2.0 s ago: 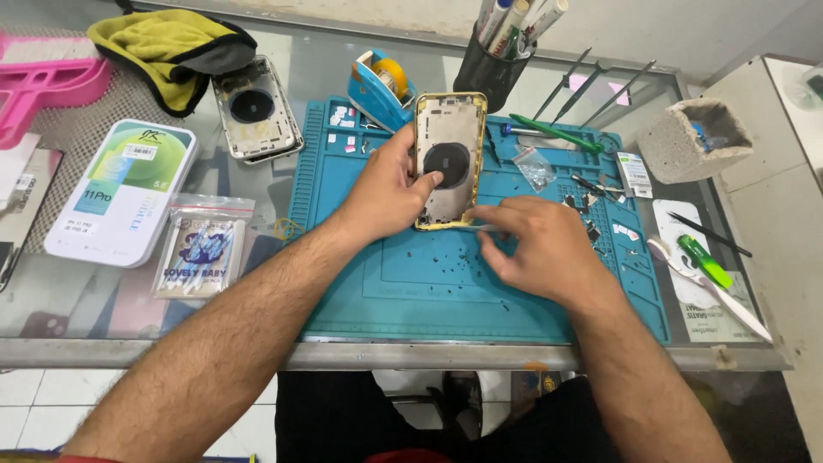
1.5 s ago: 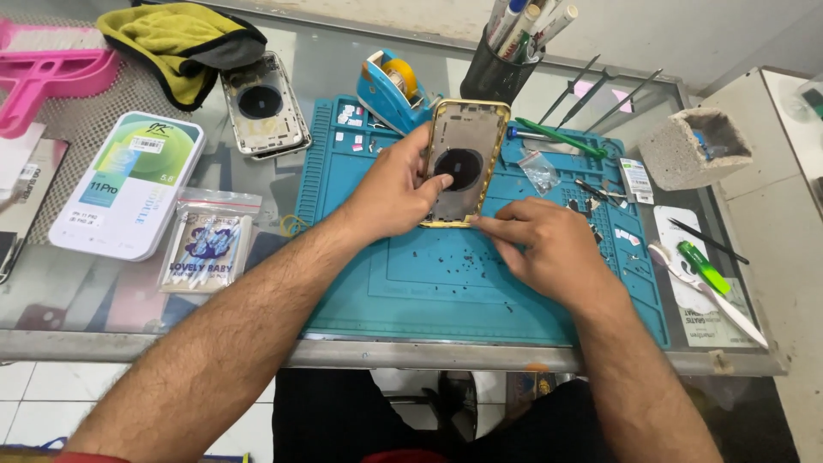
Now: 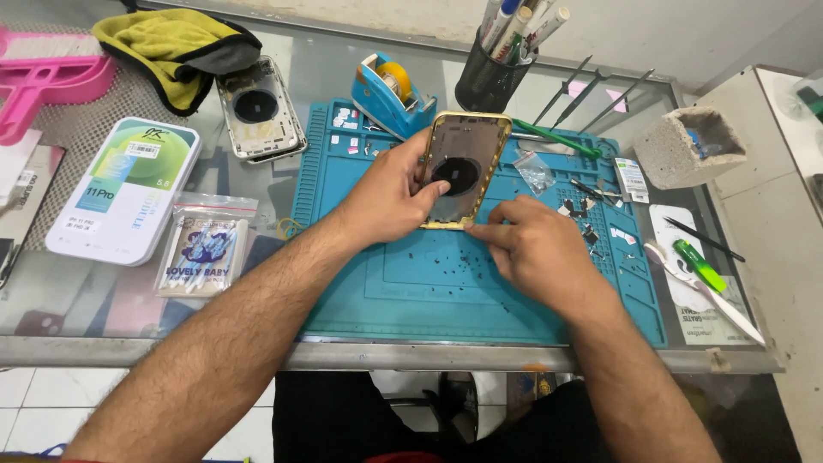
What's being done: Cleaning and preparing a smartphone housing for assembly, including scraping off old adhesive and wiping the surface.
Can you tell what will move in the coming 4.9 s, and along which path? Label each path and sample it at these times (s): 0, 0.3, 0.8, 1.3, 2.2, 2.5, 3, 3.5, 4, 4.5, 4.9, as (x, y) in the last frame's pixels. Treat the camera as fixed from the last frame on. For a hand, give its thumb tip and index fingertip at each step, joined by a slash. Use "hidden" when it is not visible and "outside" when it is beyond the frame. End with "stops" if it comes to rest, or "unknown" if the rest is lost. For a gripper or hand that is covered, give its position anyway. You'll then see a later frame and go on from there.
yellow smartphone housing: (459, 172) (458, 172) (460, 171) (456, 168) (451, 164) (451, 163) (447, 156) (452, 155) (451, 164) stops
thin metal scraper blade: hidden hidden hidden hidden hidden hidden hidden (494, 220) (475, 237) hidden hidden
left hand: (444, 179)/(460, 139) (448, 176)/(465, 138) (449, 176)/(464, 141) (446, 174)/(460, 138) (445, 168)/(455, 131) (446, 168)/(456, 130) (442, 165)/(444, 126) (444, 166)/(445, 116) (444, 170)/(451, 124) (447, 172)/(455, 126) (447, 171)/(457, 129)
right hand: (493, 235)/(471, 235) (490, 236)/(470, 234) (487, 234)/(468, 233) (481, 231)/(467, 225) (481, 232)/(460, 227) (471, 228)/(458, 219) (472, 229)/(460, 228) (468, 219)/(461, 210) (457, 250)/(453, 241) (463, 238)/(451, 234) (467, 240)/(450, 236)

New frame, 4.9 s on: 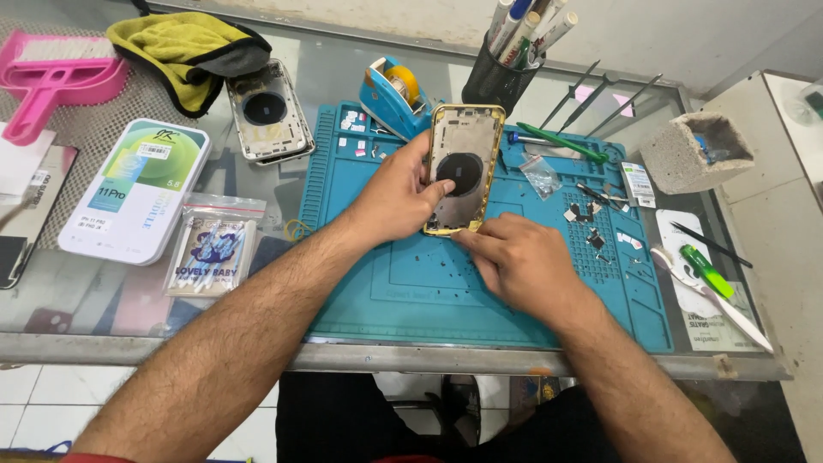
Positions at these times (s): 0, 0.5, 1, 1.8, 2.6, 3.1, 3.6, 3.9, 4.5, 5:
thin metal scraper blade: hidden hidden hidden hidden (465, 239) (464, 241) (502, 231) (494, 249) (499, 255) (486, 230)
left hand: (455, 174)/(465, 133) (452, 172)/(463, 132) (452, 174)/(460, 132) (452, 175)/(461, 133) (453, 170)/(456, 135) (460, 168)/(457, 127) (454, 165)/(451, 124) (452, 165)/(452, 125) (457, 171)/(460, 130) (457, 175)/(466, 141)
right hand: (474, 243)/(457, 239) (470, 240)/(449, 239) (478, 238)/(456, 235) (468, 241)/(448, 238) (456, 245)/(451, 230) (464, 241)/(449, 231) (479, 226)/(468, 226) (470, 249)/(465, 246) (477, 255)/(463, 246) (476, 250)/(468, 221)

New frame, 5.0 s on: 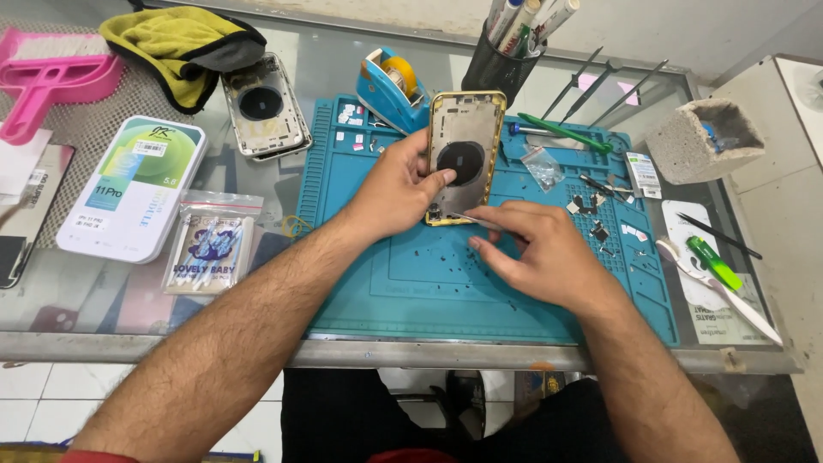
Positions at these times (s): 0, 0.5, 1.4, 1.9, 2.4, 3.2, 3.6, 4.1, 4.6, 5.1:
thin metal scraper blade: (486, 224) hidden hidden hidden hidden (455, 233) (464, 231) (477, 228) (456, 250) (477, 224)
left hand: (456, 168)/(465, 132) (449, 163)/(454, 129) (449, 162)/(453, 125) (449, 161)/(454, 125) (451, 161)/(453, 124) (450, 158)/(446, 125) (454, 171)/(456, 129) (458, 159)/(457, 128) (458, 167)/(465, 138) (456, 162)/(465, 143)
right hand: (476, 243)/(468, 215) (467, 235)/(455, 226) (465, 237)/(451, 230) (464, 232)/(451, 227) (455, 232)/(445, 224) (455, 234)/(446, 224) (466, 236)/(452, 223) (461, 230)/(454, 223) (460, 241)/(458, 238) (477, 233)/(471, 229)

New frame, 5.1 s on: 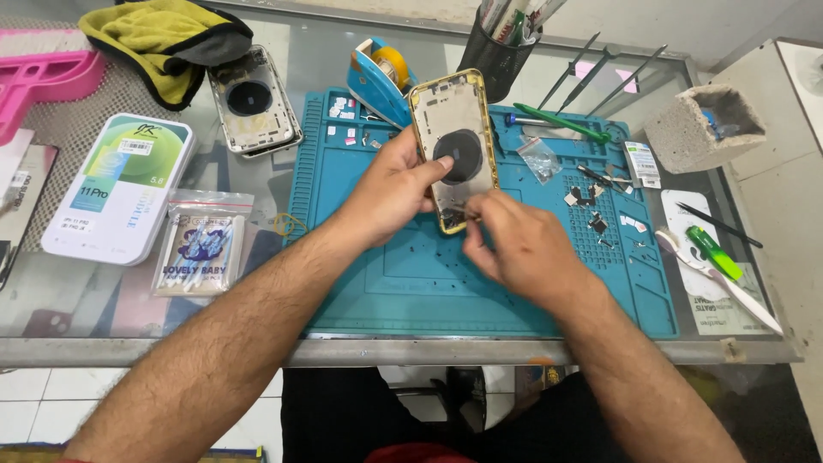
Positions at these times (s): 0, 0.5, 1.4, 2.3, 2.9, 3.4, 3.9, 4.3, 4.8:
yellow smartphone housing: (457, 152) (442, 139) (433, 134) (458, 160) (446, 153) (466, 188) (464, 178) (463, 170) (473, 169)
thin metal scraper blade: (473, 217) (511, 213) (515, 205) (520, 191) (537, 221) (537, 245) stops
left hand: (451, 154)/(460, 134) (438, 147)/(439, 123) (429, 130)/(432, 108) (434, 140)/(449, 125) (398, 87)/(427, 103) (419, 119)/(452, 132) (409, 102)/(446, 111) (414, 90)/(453, 123) (413, 101)/(448, 107)
right hand: (474, 227)/(468, 222) (489, 228)/(486, 213) (487, 229)/(484, 211) (477, 220)/(510, 145) (528, 226)/(534, 208) (544, 156)/(544, 190) (192, 91)/(188, 44) (39, 91)/(14, 87) (151, 21)/(163, 23)

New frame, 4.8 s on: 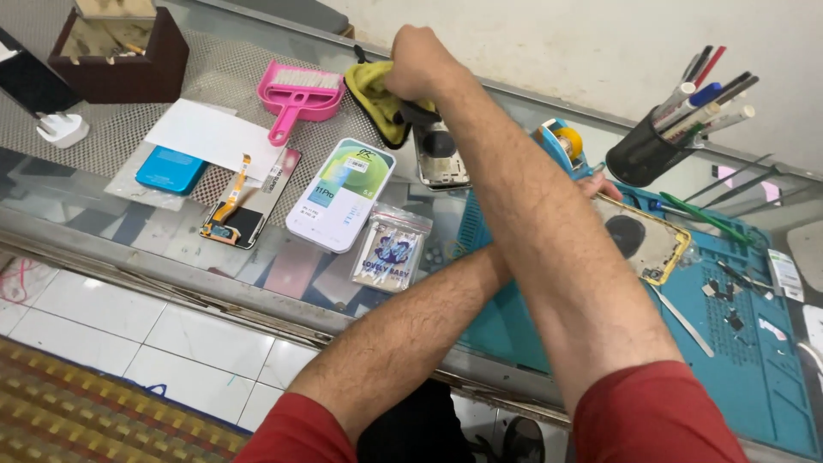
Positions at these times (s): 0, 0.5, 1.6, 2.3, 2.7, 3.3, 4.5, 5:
yellow smartphone housing: (630, 238) (627, 208) (649, 234) (626, 236) (626, 243) (630, 261) (621, 255) (618, 249)
yellow and grey cloth: (386, 93) (817, 115) (738, 247) (686, 302) (707, 322) (754, 299) outside (403, 88)
left hand: (593, 174)/(614, 183) (586, 163)/(620, 172) (609, 189)/(654, 190) (592, 194)/(584, 188) (590, 193)/(575, 207) (615, 205)/(605, 227) (604, 192)/(593, 197) (586, 200)/(596, 203)
right hand: (395, 78)/(402, 81) outside (719, 260)/(760, 230) (657, 307)/(673, 270) (675, 312)/(688, 289) (715, 285)/(747, 238) outside (420, 56)/(410, 35)

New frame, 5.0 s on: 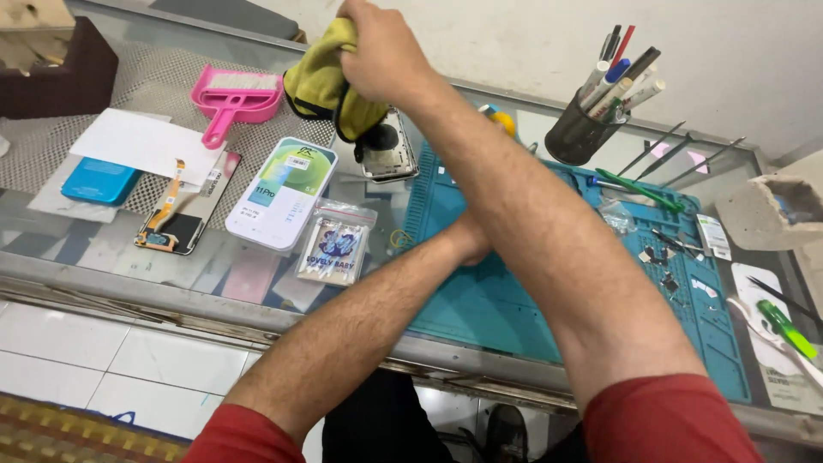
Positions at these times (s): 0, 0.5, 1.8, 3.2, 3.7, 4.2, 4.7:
yellow smartphone housing: (555, 223) (551, 217) outside outside outside outside outside
yellow and grey cloth: (332, 80) (344, 100) hidden hidden hidden hidden hidden
white and pink toothbrush: (784, 354) hidden outside outside outside outside outside
left hand: (519, 178)/(531, 181) (547, 201)/(544, 189) outside outside outside outside outside
right hand: (351, 49)/(339, 29) (510, 77)/(545, 31) outside outside outside outside outside

